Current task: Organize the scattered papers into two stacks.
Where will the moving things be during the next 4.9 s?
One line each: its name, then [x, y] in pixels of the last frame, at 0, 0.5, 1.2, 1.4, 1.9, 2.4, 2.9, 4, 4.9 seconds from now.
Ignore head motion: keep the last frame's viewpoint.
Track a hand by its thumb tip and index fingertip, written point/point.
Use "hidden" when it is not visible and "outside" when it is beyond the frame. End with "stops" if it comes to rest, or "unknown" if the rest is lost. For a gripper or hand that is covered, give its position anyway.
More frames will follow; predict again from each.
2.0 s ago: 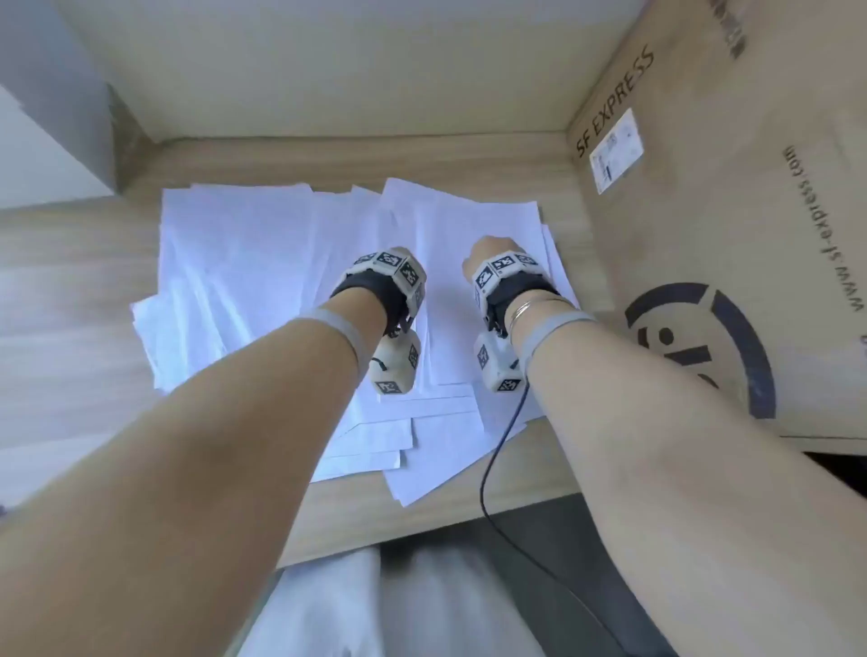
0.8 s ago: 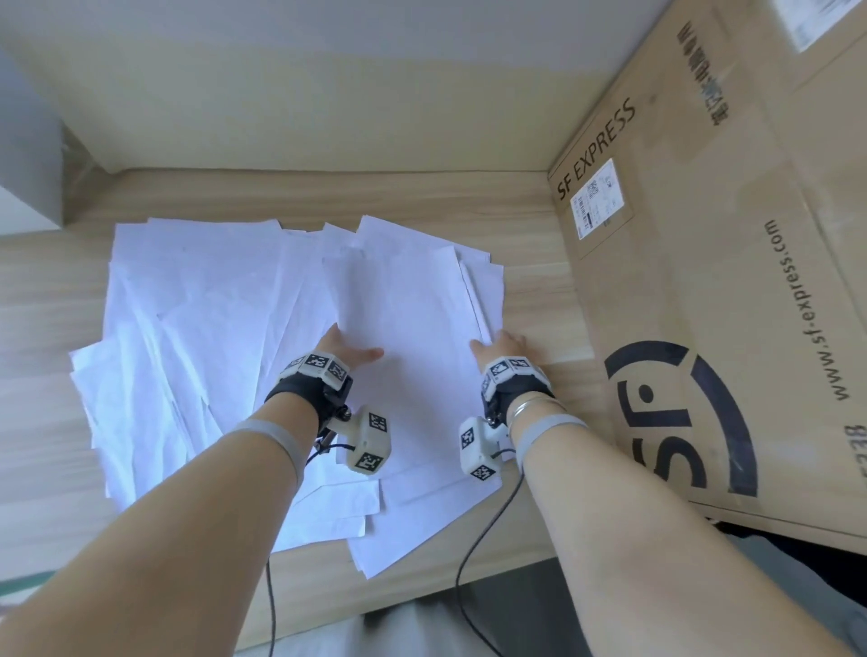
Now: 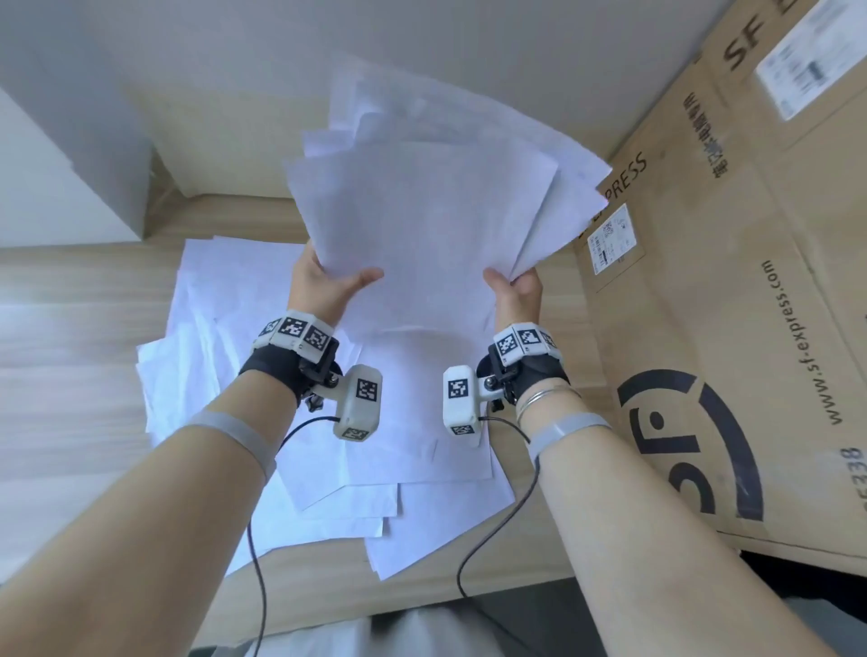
thick stack of white paper: [431, 224] [405, 262] [375, 289] [353, 322] [305, 372] [299, 372] [300, 377] [297, 379] [329, 383]
few white paper sheets: hidden hidden [479, 326] [479, 326] [443, 340] [439, 341] [449, 331] [462, 314] hidden
left hand: [377, 271]/[351, 237] [358, 298]/[340, 273] [331, 323]/[320, 316] [302, 351]/[299, 352] [253, 399]/[246, 401] [248, 404]/[241, 405] [246, 404]/[235, 404] [243, 407]/[235, 405] [249, 374]/[234, 391]
right hand: [482, 272]/[488, 255] [437, 303]/[455, 289] [426, 332]/[426, 336] [417, 345]/[418, 346] [460, 389]/[495, 343] [513, 370]/[505, 369] [529, 358]/[542, 343] [528, 349]/[527, 362] [399, 391]/[406, 375]

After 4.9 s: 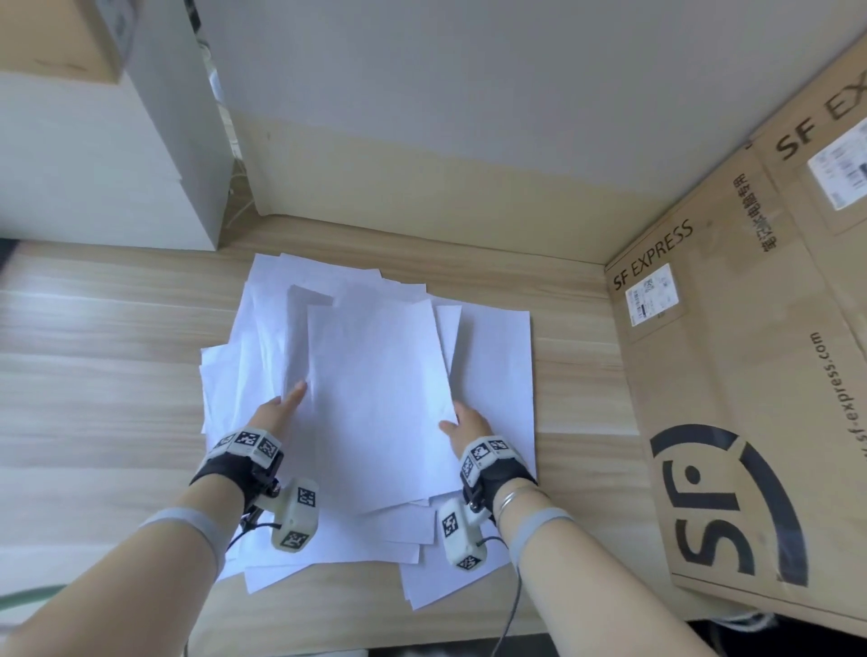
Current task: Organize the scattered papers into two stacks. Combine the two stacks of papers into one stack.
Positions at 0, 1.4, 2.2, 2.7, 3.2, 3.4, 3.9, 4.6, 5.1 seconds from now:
thick stack of white paper: [377, 404] [343, 399] [384, 365] [389, 323] [387, 313] [390, 312] [394, 330] [356, 320] [298, 352]
few white paper sheets: [493, 379] [550, 334] hidden hidden hidden hidden hidden hidden hidden
few white paper sheets: hidden hidden hidden hidden hidden hidden hidden [468, 345] [435, 378]
left hand: [307, 387]/[285, 402] [280, 436]/[277, 418] [322, 395]/[317, 388] [342, 319]/[309, 279] [331, 243]/[313, 223] [351, 288]/[336, 260] [348, 336]/[330, 297] [308, 359]/[305, 357] [249, 392]/[247, 389]
right hand: [442, 419]/[447, 404] [597, 394]/[596, 404] [432, 379]/[462, 355] [448, 328]/[465, 307] [503, 241]/[481, 274] [493, 234]/[495, 248] [430, 357]/[446, 354] [404, 369]/[407, 362] [459, 407]/[483, 388]

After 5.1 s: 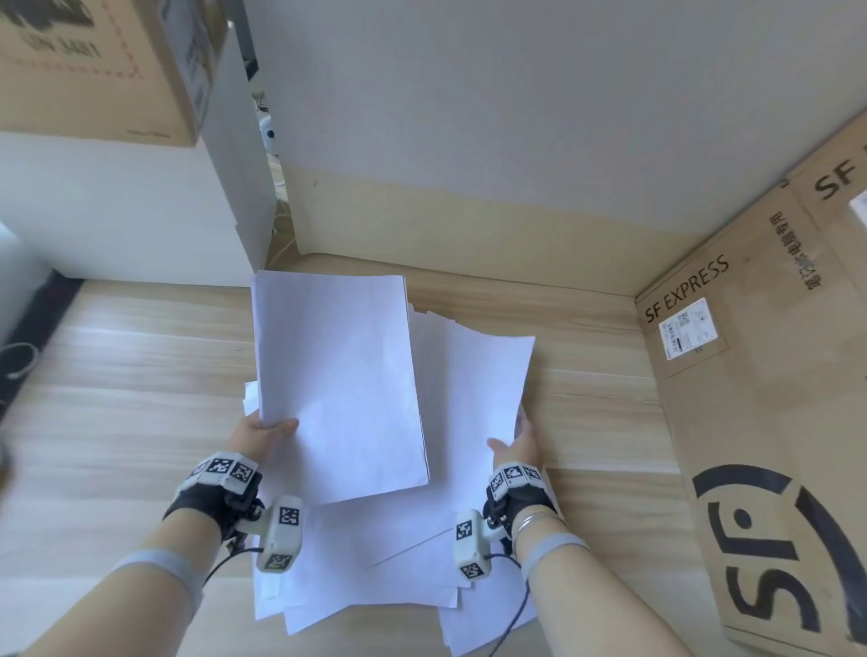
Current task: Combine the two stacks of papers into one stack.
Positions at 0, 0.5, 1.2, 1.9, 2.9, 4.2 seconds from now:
thick stack of white paper: [339, 386] [326, 394] [343, 396] [330, 394] [340, 412] [371, 409]
few white paper sheets: [471, 413] [434, 406] [484, 434] [475, 420] [465, 403] hidden
left hand: [292, 426]/[290, 423] [277, 435]/[274, 433] [296, 435]/[290, 432] [286, 439]/[282, 435] [324, 448]/[323, 449] [315, 442]/[312, 425]
right hand: [495, 443]/[519, 423] [450, 453]/[461, 441] [537, 448]/[537, 437] [516, 442]/[523, 416] [516, 428]/[515, 432] [526, 479]/[538, 470]

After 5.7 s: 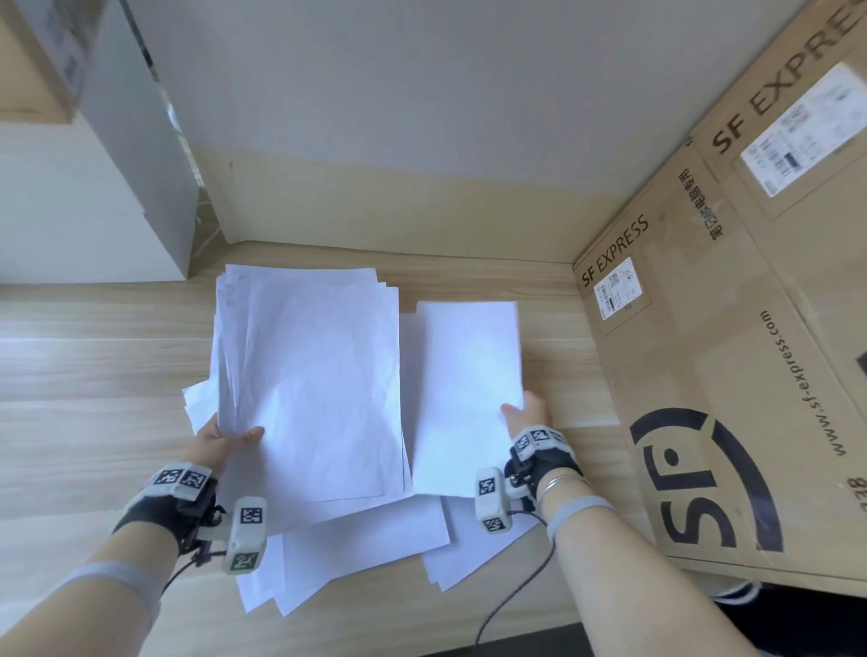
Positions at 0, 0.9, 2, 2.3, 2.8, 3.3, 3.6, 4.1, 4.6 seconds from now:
thick stack of white paper: [313, 390] [331, 388] [264, 384] [267, 387] [291, 393] [303, 391] [311, 389] [377, 354] [392, 297]
few white paper sheets: [474, 549] [474, 549] [443, 428] [437, 408] [441, 455] [479, 413] [514, 336] hidden hidden
left hand: [260, 430]/[253, 412] [274, 394]/[266, 398] [216, 430]/[203, 416] [219, 433]/[208, 417] [242, 432]/[237, 421] [253, 426]/[249, 415] [259, 426]/[258, 412] [319, 394]/[326, 378] [336, 338]/[321, 313]
right hand: [506, 410]/[508, 403] [386, 387]/[401, 366] [505, 430]/[502, 420] [498, 415]/[495, 404] [494, 458]/[499, 443] [535, 429]/[537, 405] [551, 383]/[554, 375] [428, 375]/[446, 359] [438, 331]/[446, 318]

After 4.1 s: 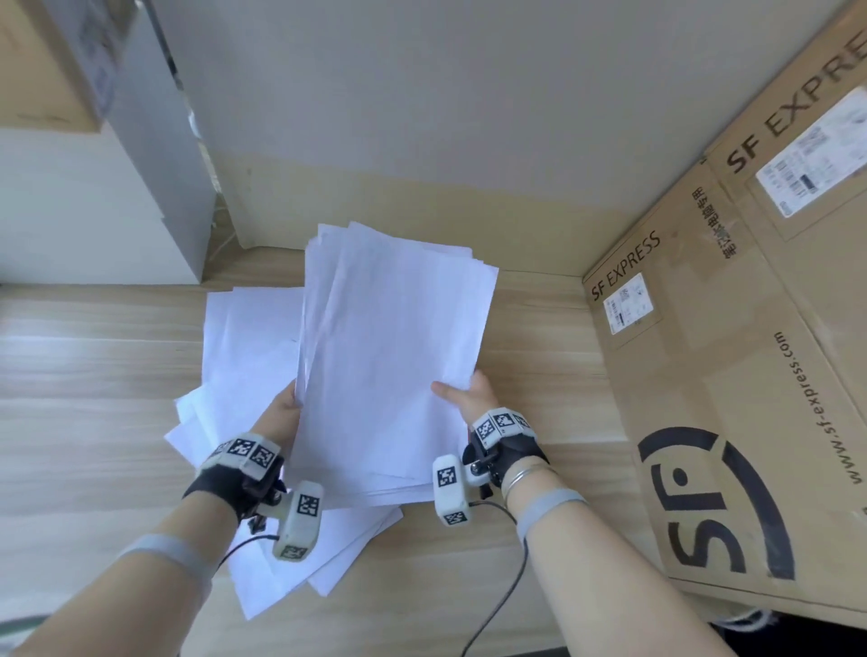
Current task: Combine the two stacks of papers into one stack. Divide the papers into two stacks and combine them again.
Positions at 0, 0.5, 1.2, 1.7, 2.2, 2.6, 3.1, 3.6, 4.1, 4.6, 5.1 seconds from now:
thick stack of white paper: [386, 363] [403, 307] [399, 330] [399, 342] [398, 342] [391, 335] [394, 328] [427, 346] [439, 361] [464, 361] [466, 362]
loose bunch of white paper sheets: [278, 522] [278, 522] [278, 522] [278, 522] [278, 522] [278, 522] [278, 522] [278, 522] [293, 459] [286, 448] [290, 448]
left hand: [327, 402]/[334, 386] [346, 347]/[332, 321] [326, 230]/[316, 241] [310, 245]/[304, 235] [361, 315]/[341, 292] [341, 255]/[333, 262] [351, 291]/[321, 236] [363, 354]/[363, 344] [298, 434]/[264, 396] [259, 425]/[251, 355] [228, 452]/[222, 441]
right hand: [436, 386]/[454, 370] [447, 342]/[456, 330] [493, 256]/[489, 279] [501, 298]/[498, 281] [505, 286]/[492, 285] [497, 299]/[485, 294] [438, 330]/[453, 316] [450, 379]/[464, 364] [476, 389]/[481, 399] [489, 400]/[492, 403] [493, 399]/[495, 401]

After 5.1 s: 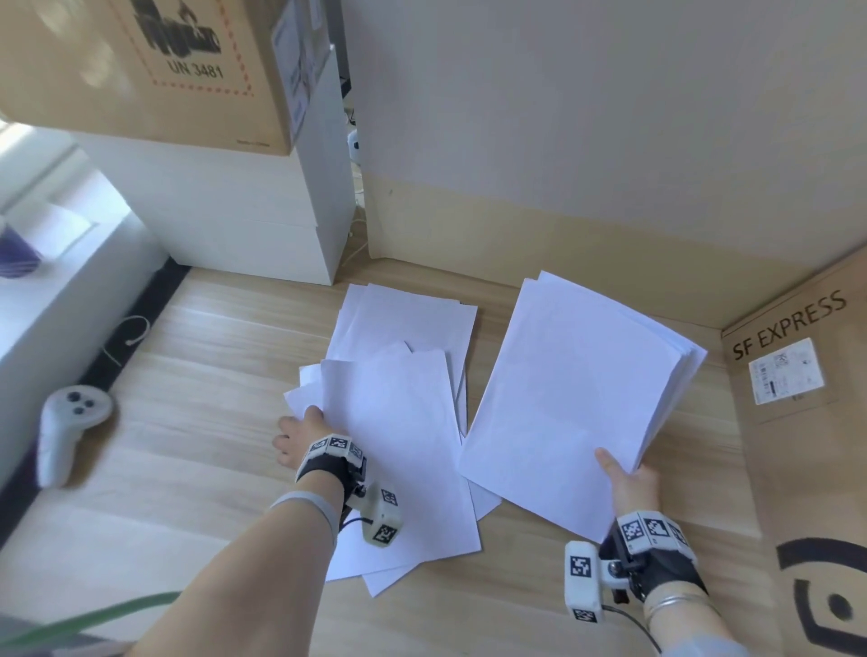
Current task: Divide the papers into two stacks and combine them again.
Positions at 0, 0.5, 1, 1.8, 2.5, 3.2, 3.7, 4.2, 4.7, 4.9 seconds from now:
thick stack of white paper: [572, 404] [575, 405] [576, 404] [579, 412] [572, 421] [586, 434] [514, 422] [512, 430] [534, 450] [540, 447]
loose bunch of white paper sheets: [397, 461] [401, 458] [400, 459] [399, 448] [392, 453] [395, 373] hidden hidden hidden hidden
thin pile of white paper sheets: [406, 322] [406, 322] [406, 322] [406, 322] [406, 322] [406, 322] [406, 322] [406, 322] [410, 389] [407, 387]
left hand: [331, 443]/[328, 432] [333, 426]/[329, 398] [330, 422]/[325, 385] [358, 410]/[337, 401] [326, 433]/[329, 413] [329, 361]/[318, 332] [446, 365]/[434, 359] [464, 392]/[454, 354] [370, 393]/[362, 356] [371, 381]/[361, 339]
right hand: [599, 451]/[599, 453] [601, 452]/[602, 454] [601, 455]/[601, 457] [603, 464]/[603, 467] [602, 473]/[601, 474] [617, 481]/[619, 482] [559, 464]/[553, 468] [546, 455]/[553, 442] [576, 486]/[587, 463] [581, 485]/[593, 464]

